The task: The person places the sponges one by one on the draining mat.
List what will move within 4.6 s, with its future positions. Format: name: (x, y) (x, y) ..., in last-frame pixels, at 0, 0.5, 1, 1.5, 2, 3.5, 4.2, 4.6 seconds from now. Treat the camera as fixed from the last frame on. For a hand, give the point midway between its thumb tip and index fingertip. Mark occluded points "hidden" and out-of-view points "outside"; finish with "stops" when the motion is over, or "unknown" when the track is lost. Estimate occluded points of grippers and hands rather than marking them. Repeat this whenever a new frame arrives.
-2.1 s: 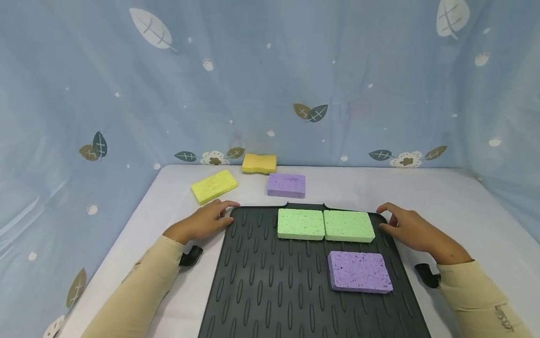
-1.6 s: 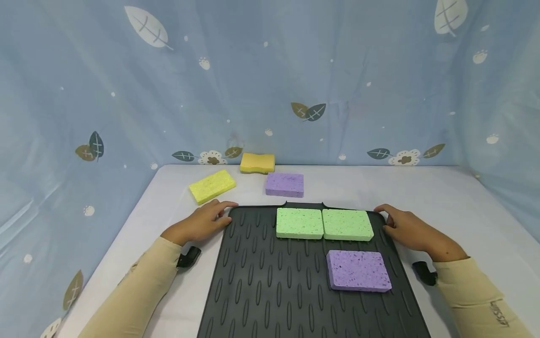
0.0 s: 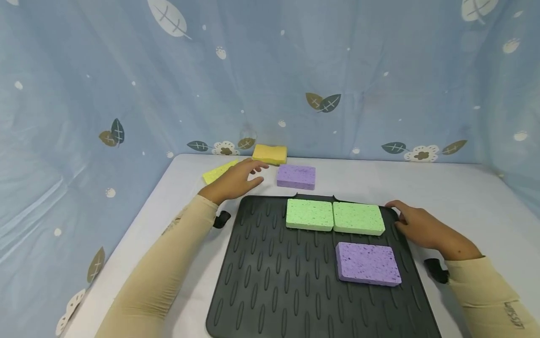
purple rectangular sponge: (296, 177) (296, 177) (296, 177) (297, 178) (297, 178) (282, 196) (298, 228) (307, 251)
left hand: (263, 175) (290, 171) (296, 176) (295, 178) (294, 177) (277, 199) (293, 232) (302, 253)

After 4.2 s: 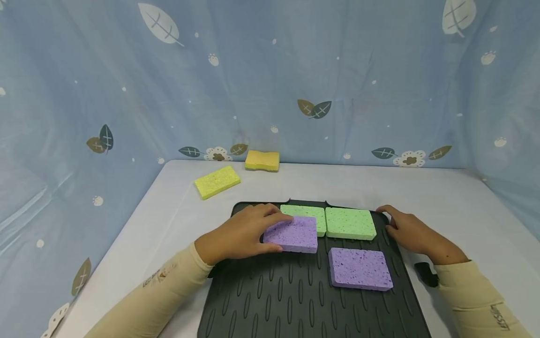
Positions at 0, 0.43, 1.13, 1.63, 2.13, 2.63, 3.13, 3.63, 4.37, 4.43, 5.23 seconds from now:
purple rectangular sponge: (291, 234) (300, 257) (301, 263) stops
left hand: (286, 237) (295, 259) (297, 269) (297, 269) (297, 270) (298, 269) (295, 260) (288, 247) (276, 232) (275, 231) (247, 199)

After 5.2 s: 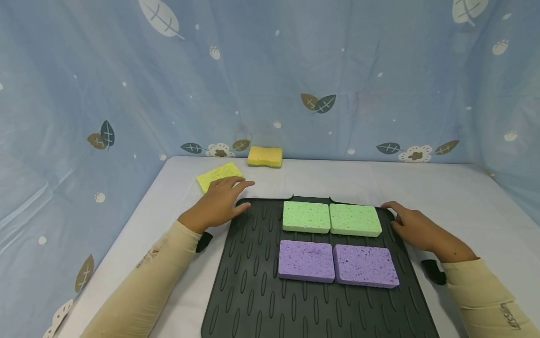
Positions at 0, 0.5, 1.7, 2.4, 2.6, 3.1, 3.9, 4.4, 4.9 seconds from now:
light yellow rectangular sponge: (219, 176) (219, 176) (220, 179) (223, 185) (227, 183) (242, 192) (256, 208) (258, 212) (259, 214)
left hand: (250, 196) (226, 185) (215, 188) (215, 196) (218, 195) (231, 205) (247, 216) (250, 220) (251, 223)

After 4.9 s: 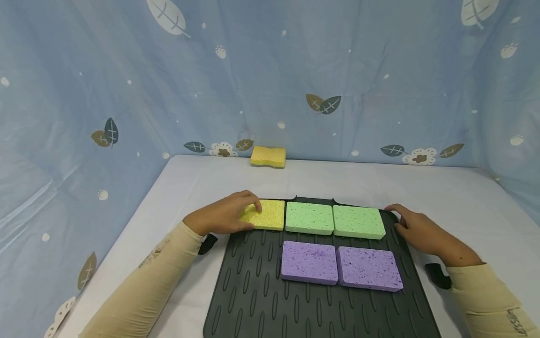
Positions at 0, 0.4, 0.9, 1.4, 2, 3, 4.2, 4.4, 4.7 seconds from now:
left hand: (255, 223) (256, 222) (261, 188) (260, 165) (262, 160) (266, 163) (263, 165) stops

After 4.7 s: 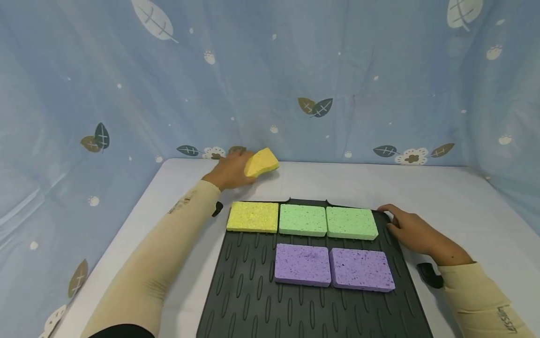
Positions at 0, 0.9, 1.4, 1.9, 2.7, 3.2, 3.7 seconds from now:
golden yellow wavy sponge: (261, 162) (248, 185) (247, 205) (246, 224) (247, 247) (247, 252) hidden
left hand: (253, 167) (240, 189) (239, 210) (236, 228) (239, 250) (240, 253) unknown

